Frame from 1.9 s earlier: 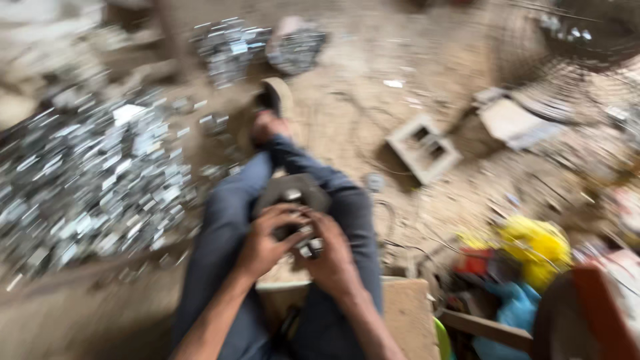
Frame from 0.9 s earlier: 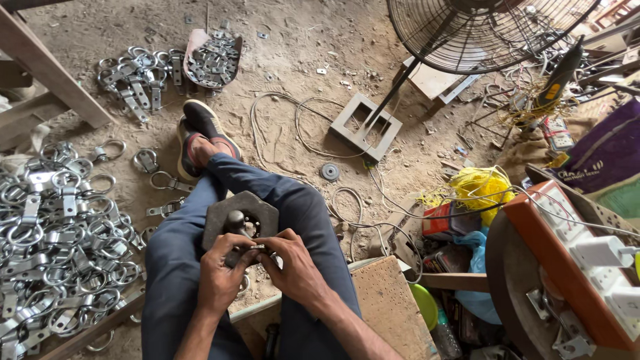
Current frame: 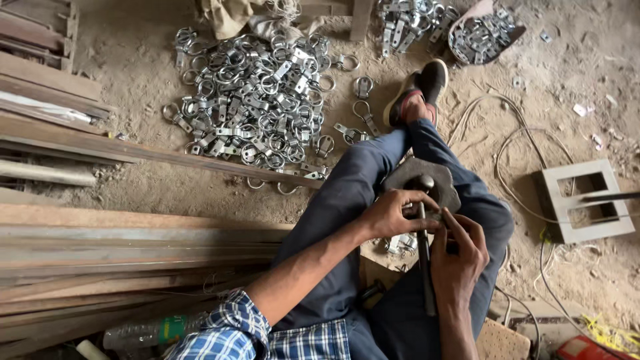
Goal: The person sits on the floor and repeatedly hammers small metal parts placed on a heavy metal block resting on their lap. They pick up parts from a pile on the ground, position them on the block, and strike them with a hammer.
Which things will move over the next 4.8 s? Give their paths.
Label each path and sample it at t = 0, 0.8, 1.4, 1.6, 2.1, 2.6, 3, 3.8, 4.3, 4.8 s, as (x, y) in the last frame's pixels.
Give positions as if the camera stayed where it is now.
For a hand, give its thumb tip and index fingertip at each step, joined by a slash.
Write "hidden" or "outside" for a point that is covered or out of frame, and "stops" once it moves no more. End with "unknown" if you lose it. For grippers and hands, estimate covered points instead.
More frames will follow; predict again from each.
ball-peen hammer: (423, 235) (434, 210) (458, 205) (460, 205) (442, 196) (482, 190) (439, 191) (438, 189) (440, 195) (444, 196)
small folded metal clip: (432, 215) (425, 164) (423, 165) stops
small folded metal clip: hidden hidden hidden (400, 155) (386, 151) (371, 148) hidden hidden hidden hidden
left hand: (436, 228)/(437, 210) (422, 169)/(420, 154) (419, 171)/(417, 145) (416, 166)/(412, 136) (401, 150)/(398, 142) (380, 145)/(381, 142) (380, 147)/(381, 140) (380, 150)/(385, 139) (398, 156)/(404, 152) (417, 172)/(418, 148)
right hand: (442, 225)/(447, 210) (426, 233)/(438, 213) (450, 232)/(469, 209) (452, 235)/(472, 211) (444, 231)/(456, 210) (467, 228)/(490, 201) (429, 222)/(441, 189) (433, 217)/(444, 185) (432, 225)/(447, 192) (433, 222)/(452, 193)

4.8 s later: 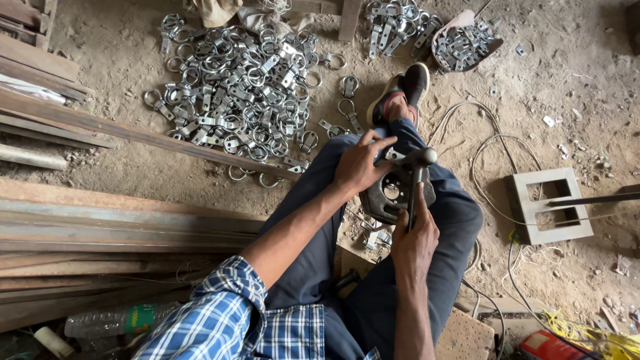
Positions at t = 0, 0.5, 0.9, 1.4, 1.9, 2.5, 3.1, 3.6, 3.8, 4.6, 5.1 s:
ball-peen hammer: (416, 185) (413, 185) (423, 181) (399, 182) (397, 201) (402, 207) (401, 210) (396, 205) (393, 208) (392, 205) (392, 202)
small folded metal clip: (394, 155) (394, 157) (398, 160) (396, 156) (394, 152) (405, 142) hidden hidden hidden hidden hidden
small folded metal clip: hidden hidden hidden hidden hidden hidden hidden (372, 149) (369, 148) (380, 156) (379, 159)
left hand: (391, 162)/(393, 139) (379, 160)/(387, 145) (372, 151)/(379, 129) (368, 146)/(373, 132) (390, 148)/(384, 141) (413, 148)/(407, 141) (469, 80)/(444, 63) (374, 158)/(376, 142) (378, 152)/(371, 136) (385, 161)/(388, 151) (377, 154)/(378, 147)
right hand: (405, 210)/(422, 181) (404, 208)/(421, 181) (411, 208)/(429, 182) (395, 207)/(408, 176) (385, 232)/(403, 207) (390, 231)/(409, 205) (391, 232)/(410, 209) (382, 228)/(404, 206) (382, 229)/(403, 207) (377, 228)/(399, 205) (386, 227)/(400, 204)

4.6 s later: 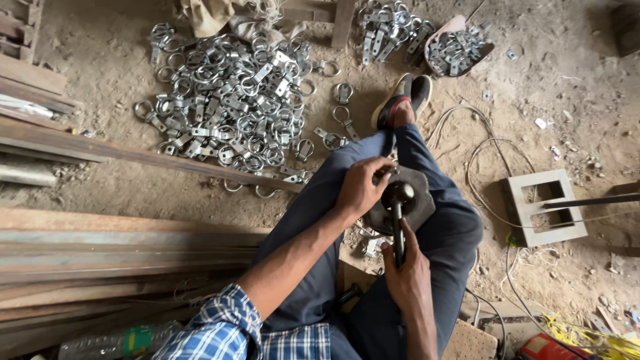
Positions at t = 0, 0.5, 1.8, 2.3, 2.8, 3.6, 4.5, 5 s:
ball-peen hammer: (398, 220) (398, 216) (418, 191) (404, 200) (425, 232) (421, 231) (401, 190) (435, 225)
left hand: (389, 174)/(392, 164) (381, 167)/(382, 160) (344, 142)/(353, 132) (370, 154)/(376, 145) (387, 172)/(387, 156) (400, 182)/(385, 154) (368, 148)/(373, 136) (393, 168)/(389, 154)
right hand: (384, 244)/(405, 219) (393, 242)/(406, 218) (404, 225)/(418, 196) (399, 230)/(410, 201) (417, 251)/(433, 227) (413, 250)/(428, 224) (398, 221)/(401, 190) (428, 251)/(444, 224)

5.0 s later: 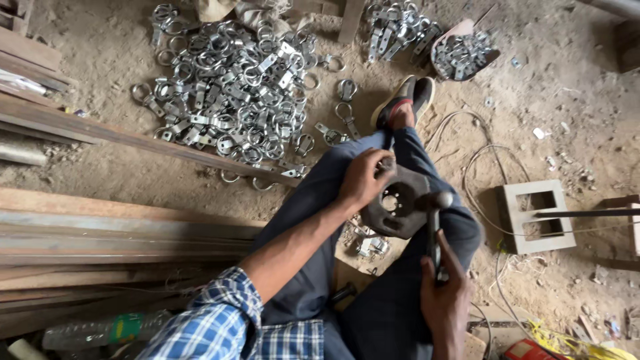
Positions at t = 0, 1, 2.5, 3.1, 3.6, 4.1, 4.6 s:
ball-peen hammer: (434, 230) (436, 235) (437, 231) (443, 198) (410, 195) (423, 241) (418, 238)
small folded metal clip: (386, 163) (396, 158) (399, 170) (397, 172) (397, 172) (404, 154) hidden
left hand: (394, 170)/(391, 155) (391, 167)/(391, 159) (398, 186)/(402, 160) (375, 157)/(384, 127) (371, 153)/(384, 132) (406, 170)/(401, 145) (534, 0)/outside
right hand: (426, 256)/(443, 230) (424, 255)/(443, 230) (426, 251)/(446, 229) (425, 229)/(445, 206) (397, 220)/(416, 193) (412, 267)/(432, 243) (409, 260)/(425, 238)

